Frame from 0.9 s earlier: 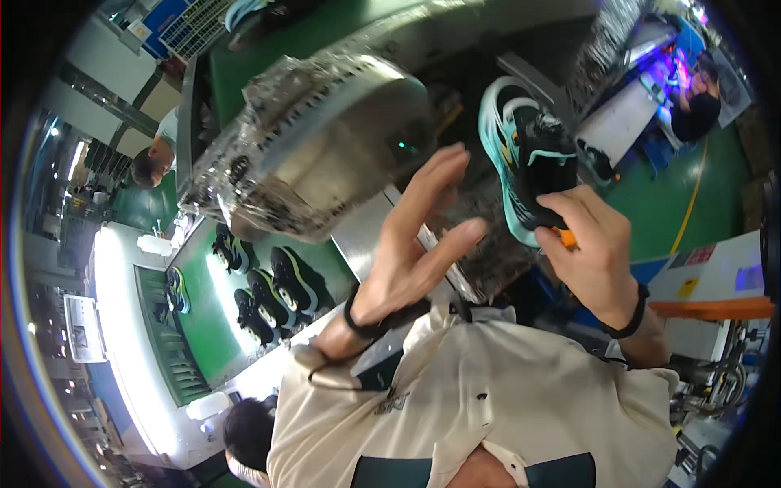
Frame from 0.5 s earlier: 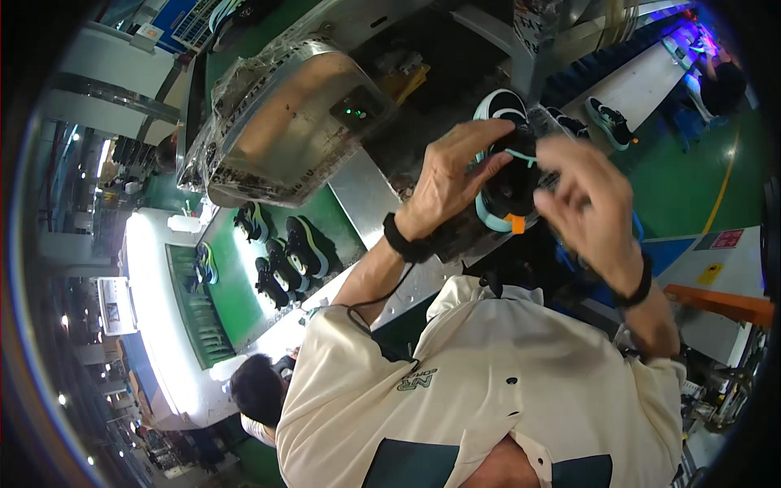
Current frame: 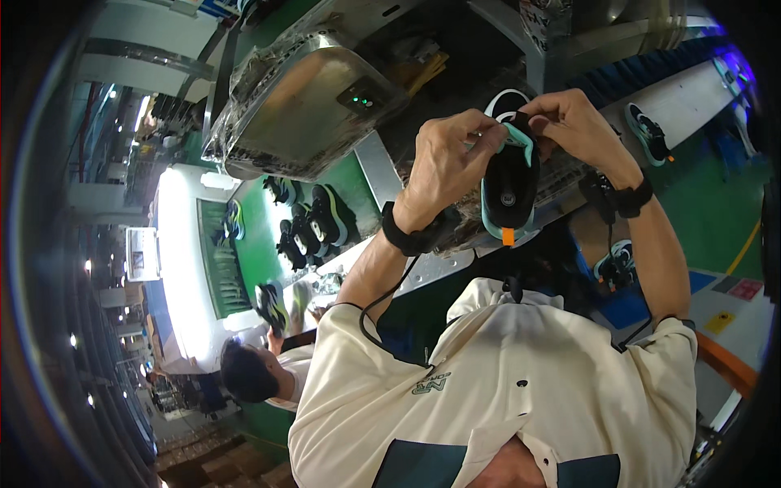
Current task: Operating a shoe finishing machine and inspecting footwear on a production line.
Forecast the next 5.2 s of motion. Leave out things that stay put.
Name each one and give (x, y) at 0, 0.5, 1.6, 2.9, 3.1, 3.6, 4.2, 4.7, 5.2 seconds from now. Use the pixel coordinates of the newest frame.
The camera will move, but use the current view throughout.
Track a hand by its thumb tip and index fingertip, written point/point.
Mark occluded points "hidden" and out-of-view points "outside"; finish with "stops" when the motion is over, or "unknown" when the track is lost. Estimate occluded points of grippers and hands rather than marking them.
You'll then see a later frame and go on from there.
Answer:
black and turquoise sneaker: (509, 168) (467, 182) (610, 226) (618, 260) stops
black and turquoise sneaker: (647, 134) (647, 134) (664, 181) (634, 272) stops
black and turquoise sneaker with round tag: hidden hidden hidden outside outside outside outside (533, 186) (533, 184)
left hand: (499, 133)/(493, 128) (467, 156)/(467, 136) (651, 194)/(655, 184) (622, 281)/(627, 272) (629, 311)/(647, 292) (435, 201)/(451, 148) (499, 165)/(514, 107) (538, 153)/(536, 138) (527, 137)/(520, 126)
right hand: (529, 120)/(519, 122) (633, 149)/(628, 140) (683, 171)/(673, 159) (670, 201)/(664, 185) (690, 160)/(666, 128) unknown

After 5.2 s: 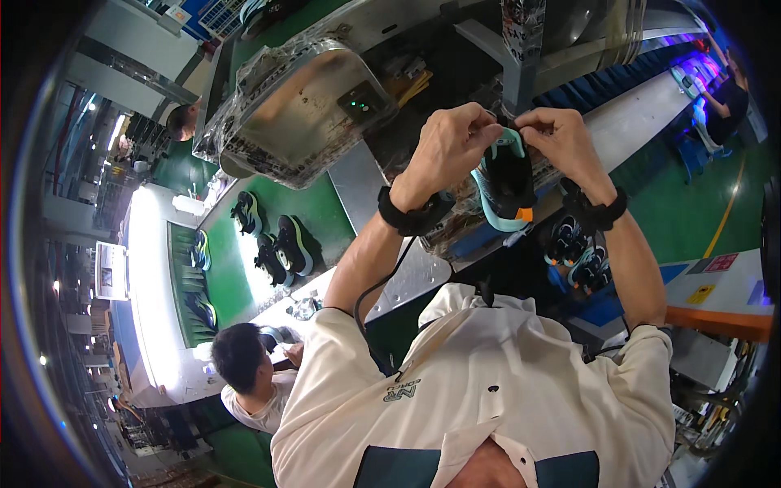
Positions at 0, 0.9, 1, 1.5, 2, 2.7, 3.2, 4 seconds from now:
black and turquoise sneaker with round tag: (504, 177) (477, 181) (475, 180) (475, 183) (470, 185) (481, 180) (607, 225) (596, 253)
black and turquoise sneaker: (555, 168) (555, 168) (555, 168) (555, 168) (558, 169) (567, 159) (637, 203) (615, 260)
left hand: (498, 132)/(491, 126) (469, 152)/(465, 141) (472, 158)/(468, 147) (474, 150)/(464, 154) (470, 162)/(460, 151) (478, 150)/(474, 138) (607, 211)/(608, 206) (598, 244)/(600, 238)
right hand: (527, 130)/(517, 124) (578, 148)/(569, 139) (573, 148)/(562, 142) (568, 135)/(556, 135) (563, 165)/(553, 159) (568, 144)/(560, 139) (647, 191)/(639, 183) (621, 262)/(617, 251)

